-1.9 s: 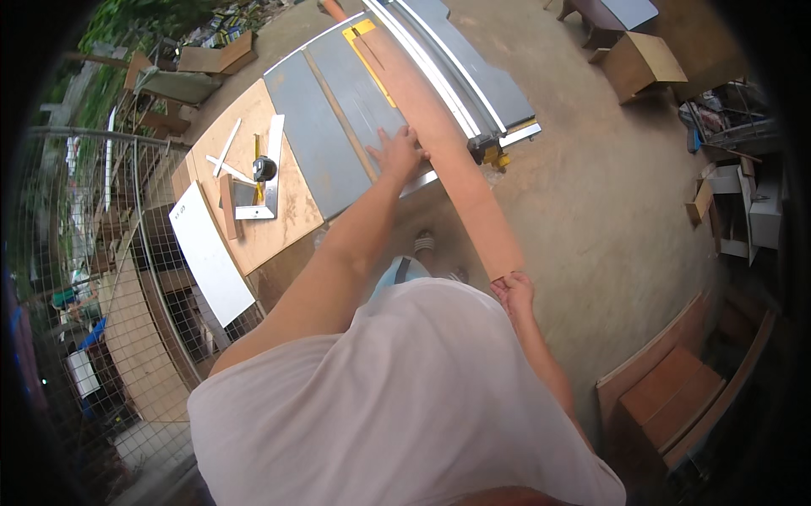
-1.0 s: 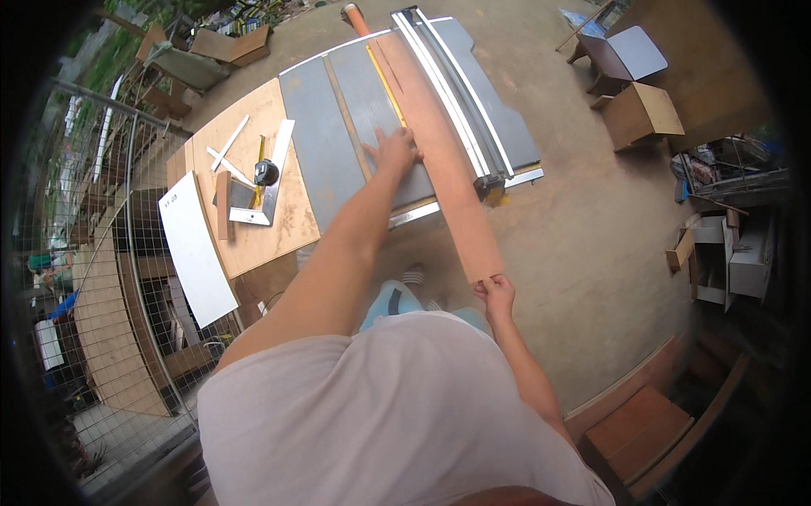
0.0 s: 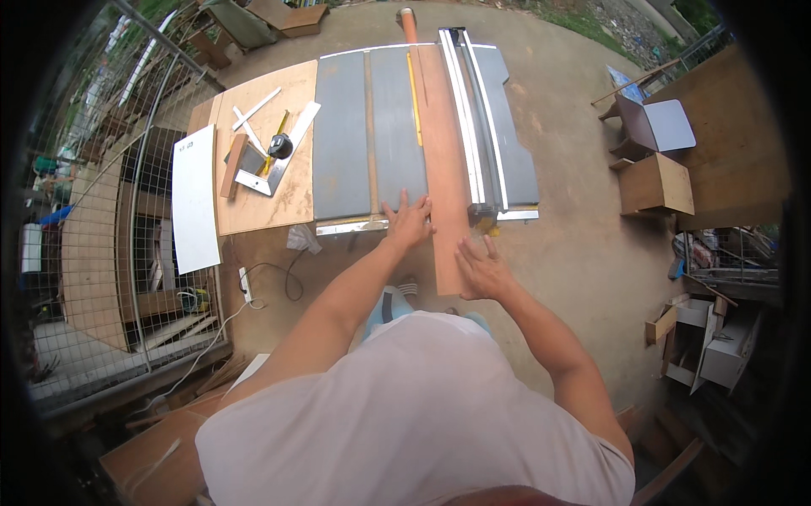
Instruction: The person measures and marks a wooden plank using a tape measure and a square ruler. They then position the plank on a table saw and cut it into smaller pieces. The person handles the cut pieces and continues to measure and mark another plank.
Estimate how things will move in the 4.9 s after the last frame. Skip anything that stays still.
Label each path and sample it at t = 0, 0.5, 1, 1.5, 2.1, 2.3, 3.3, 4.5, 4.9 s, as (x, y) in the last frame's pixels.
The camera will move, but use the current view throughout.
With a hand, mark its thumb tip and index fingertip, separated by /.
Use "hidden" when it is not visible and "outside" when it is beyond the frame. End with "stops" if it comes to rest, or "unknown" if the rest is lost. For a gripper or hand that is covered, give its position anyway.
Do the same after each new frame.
wide wooden plank: (445, 158) (443, 147) (442, 134) (439, 125) (439, 129) (439, 128) (435, 106) (432, 81) (427, 71)
left hand: (432, 229)/(428, 201) (429, 211)/(425, 186) (432, 196)/(427, 170) (439, 238)/(429, 218) (438, 259)/(431, 227) (437, 255)/(430, 222) (434, 220)/(427, 187) (431, 174)/(423, 146) (390, 173)/(373, 156)
right hand: (467, 295)/(461, 251) (464, 262)/(460, 232) (466, 249)/(459, 215) (464, 254)/(456, 207) (466, 246)/(463, 214) (466, 238)/(465, 211) (458, 193)/(457, 176) (460, 166)/(455, 137) (462, 164)/(453, 124)

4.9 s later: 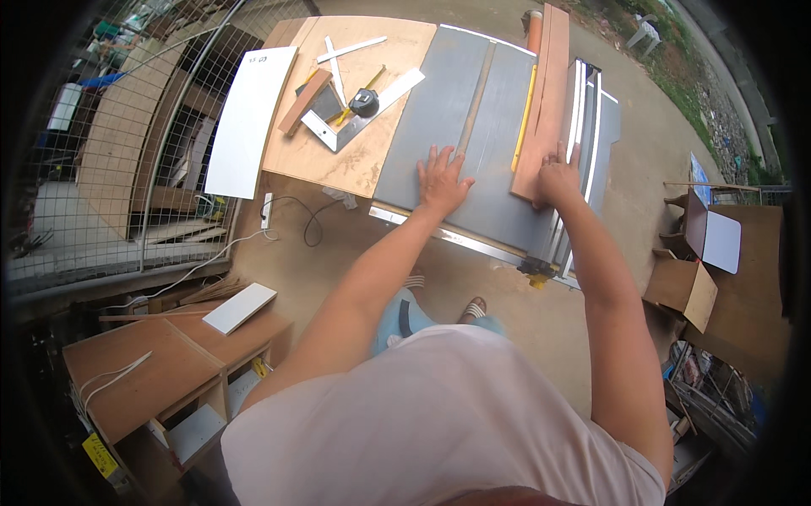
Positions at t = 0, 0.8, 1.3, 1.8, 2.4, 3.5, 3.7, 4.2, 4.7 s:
short wooden push block: (304, 102) (295, 93) (494, 182) (534, 202) (535, 221) (545, 195) (546, 190) stops
left hand: (469, 181)/(458, 156) (292, 111)/(282, 117) (473, 201)/(479, 198) (523, 238)/(521, 239) (505, 170)/(504, 162) (521, 126)/(521, 129) (525, 93)/(519, 93) (537, 65)/(523, 58) (540, 63)/(527, 59)
right hand: (542, 207)/(550, 161) (544, 204)/(550, 182) (540, 195)/(540, 197) (516, 246)/(540, 234) (522, 262)/(536, 248) (524, 243)/(539, 225) (525, 237)/(540, 222) stops

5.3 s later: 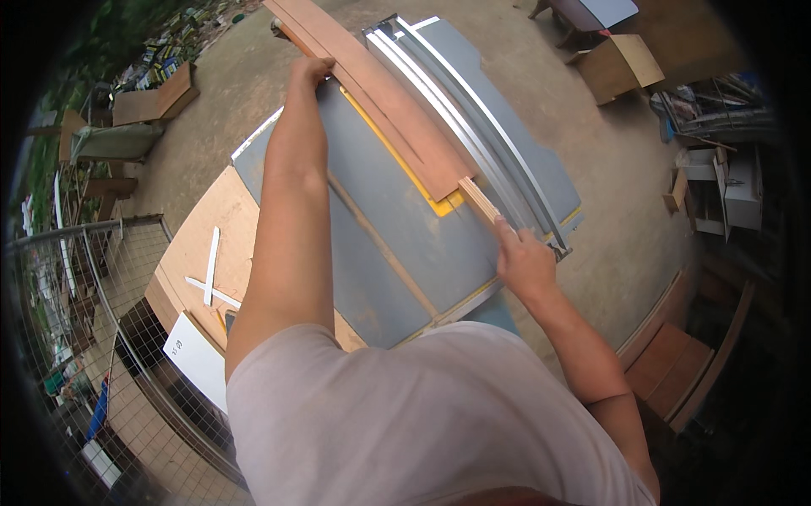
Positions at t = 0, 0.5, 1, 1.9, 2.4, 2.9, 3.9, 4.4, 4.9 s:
wide wooden plank: (380, 89) (380, 76) (375, 78) (365, 56) (354, 51) (326, 31) (159, 150) (224, 330) (272, 393)
thin wooden strip: hidden hidden hidden (359, 80) (340, 73) (314, 54) (135, 224) (197, 370) (232, 395)
short wooden push block: (480, 202) (478, 194) (469, 184) (443, 141) (434, 131) (457, 122) (488, 220) (339, 282) (344, 285)
left hand: (341, 59)/(334, 65) (347, 55)/(334, 59) (343, 46)/(340, 50) (342, 38)/(339, 40) (329, 34)/(326, 38) (292, 14)/(291, 16) (96, 132)/(95, 126) (188, 324)/(183, 312) (235, 381)/(233, 374)
right hand: (504, 250)/(501, 220) (502, 240)/(497, 213) (498, 233)/(493, 202) (483, 169)/(475, 146) (470, 157)/(462, 139) (493, 160)/(492, 135) (511, 246)/(505, 216) (374, 292)/(368, 267) (451, 319)/(439, 299)

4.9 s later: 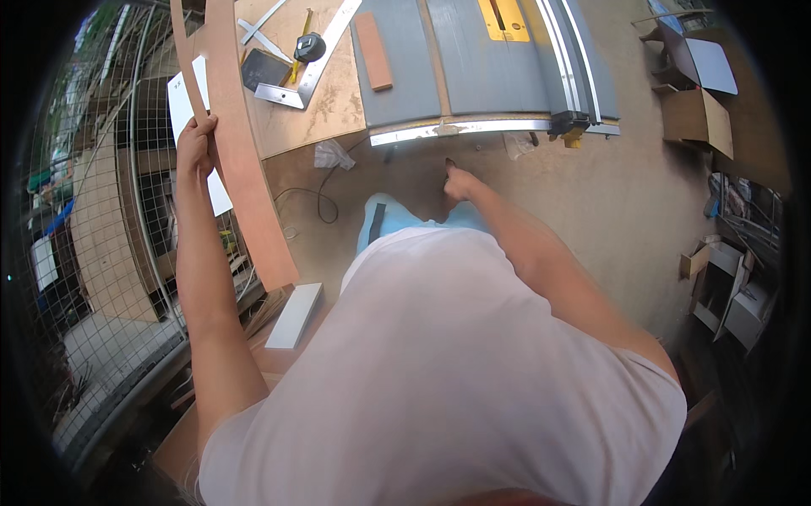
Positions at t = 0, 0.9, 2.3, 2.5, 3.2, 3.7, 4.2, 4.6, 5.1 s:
wide wooden plank: (237, 145) (189, 204) (237, 123) (237, 123) (237, 121) (231, 120) (261, 129) (326, 73) (390, 98)
thin wooden strip: (200, 116) (160, 187) (190, 147) (190, 150) (175, 152) (175, 152) (175, 152) (175, 152) (196, 146)
short wooden push block: (373, 52) (373, 52) (365, 31) stops
left hand: (211, 117)/(213, 114) (169, 159)/(170, 150) (208, 129)/(202, 130) (207, 129)/(196, 127) (268, 153)/(238, 135) (250, 152)/(220, 137) (255, 209)/(215, 168) (239, 133)/(206, 104) (203, 161)/(196, 158)
right hand: (449, 183)/(445, 161) (418, 105)/(424, 94) (363, 73)/(381, 41) (354, 64)/(369, 41) (135, 247)/(131, 192) (248, 128)/(290, 87) (376, 75)/(348, 44) (444, 48)/(413, 17) (485, 121)/(489, 77)

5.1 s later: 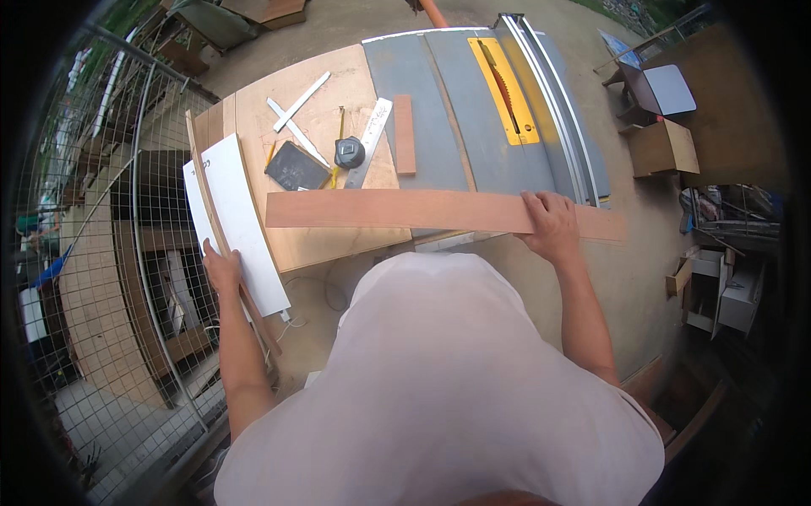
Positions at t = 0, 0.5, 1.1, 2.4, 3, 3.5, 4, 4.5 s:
wide wooden plank: (437, 210) (400, 220) (416, 213) stops
thin wooden strip: (218, 234) (214, 175) (241, 182) stops
aluminium rip fence with sliding rails: (558, 104) (558, 104) (558, 104) (545, 121) (556, 122) stops
left hand: (228, 252)/(219, 248) (211, 220)/(201, 208) (283, 215)/(270, 196) (537, 237)/(530, 241) (552, 253)/(537, 252) (554, 238)/(542, 241) (568, 231)/(560, 233) (550, 214)/(546, 212)
right hand: (519, 230)/(526, 193) (433, 238)/(428, 198) (542, 241)/(552, 243) (544, 229)/(547, 227) (543, 232)/(536, 231) (559, 169)/(550, 176) (598, 217)/(594, 215) (640, 160)/(638, 160)

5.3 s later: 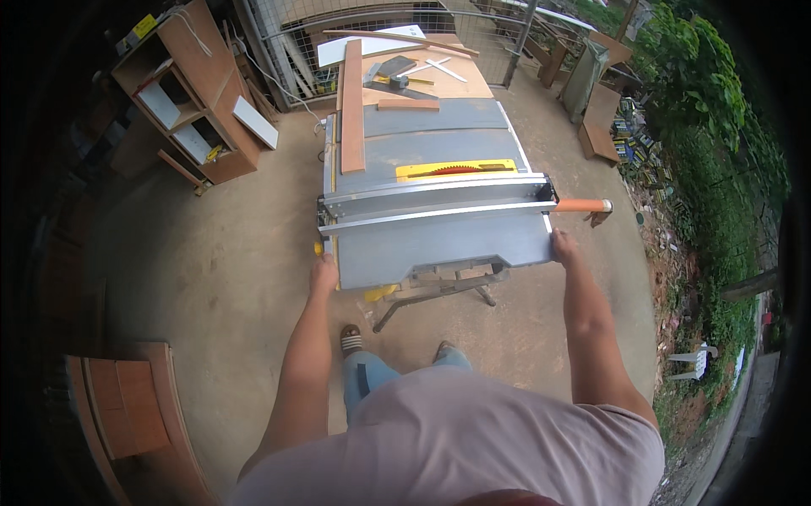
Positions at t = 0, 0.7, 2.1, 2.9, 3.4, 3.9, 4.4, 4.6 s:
aluminium rip fence with sliding rails: (437, 202) (449, 231) (461, 387) stops
left hand: (332, 248)/(334, 259) (327, 282)/(330, 288) (327, 416)/(340, 417) (292, 485)/(296, 489) (196, 411)/(198, 414) (170, 327)/(170, 332) (177, 276)/(175, 282) (186, 254)/(184, 259)
right hand: (564, 229)/(559, 237) (561, 255)/(551, 264) (517, 421)/(522, 416) (250, 373)/(254, 363) (379, 309)/(377, 309) (405, 316)/(403, 309) (385, 311)/(381, 309) (335, 335)/(332, 345)

